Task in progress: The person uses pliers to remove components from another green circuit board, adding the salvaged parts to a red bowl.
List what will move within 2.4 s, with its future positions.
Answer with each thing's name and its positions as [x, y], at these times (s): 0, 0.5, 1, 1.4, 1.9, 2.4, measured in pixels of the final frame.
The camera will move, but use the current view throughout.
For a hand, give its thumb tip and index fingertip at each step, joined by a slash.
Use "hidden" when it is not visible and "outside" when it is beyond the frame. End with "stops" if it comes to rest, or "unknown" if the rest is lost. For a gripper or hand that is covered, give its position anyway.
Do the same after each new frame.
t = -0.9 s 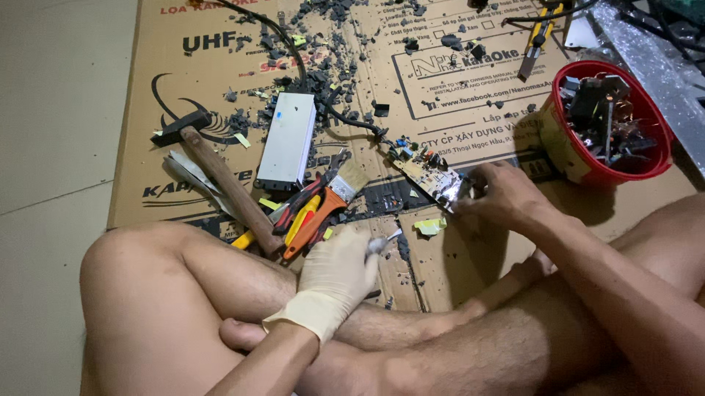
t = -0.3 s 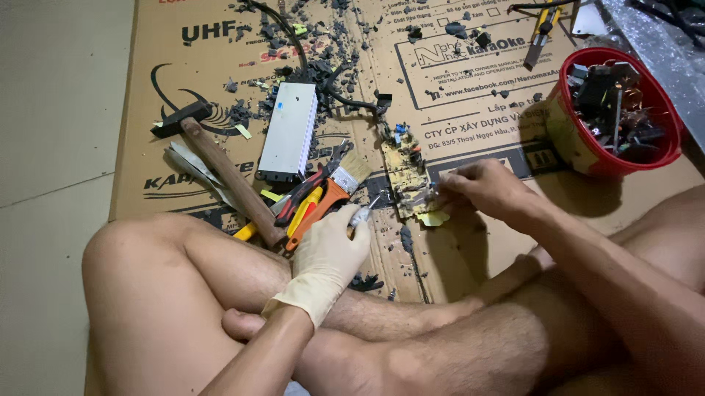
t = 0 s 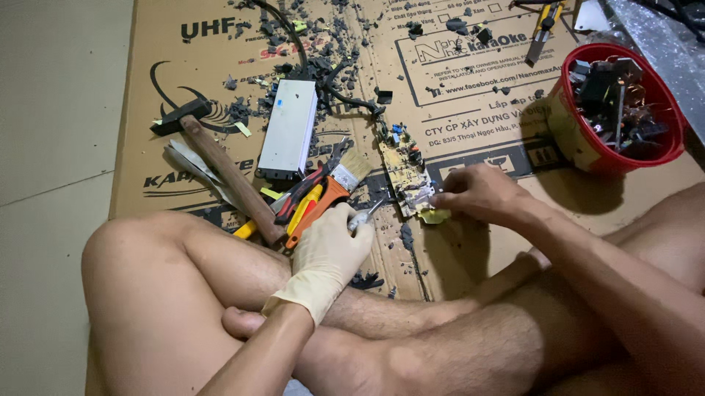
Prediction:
small screwdriver: [361, 218] [366, 222] [399, 196] [405, 201] [390, 201] [387, 202]
left hand: [363, 225]/[358, 221] [373, 230]/[359, 218] [412, 197]/[412, 199] [409, 197]/[418, 199] [405, 205]/[408, 206] [412, 211]/[414, 222]
right hand: [430, 205]/[441, 197] [440, 185]/[444, 191] [428, 193]/[437, 206] [425, 167]/[424, 189] [423, 178]/[418, 197] [406, 204]/[423, 208]

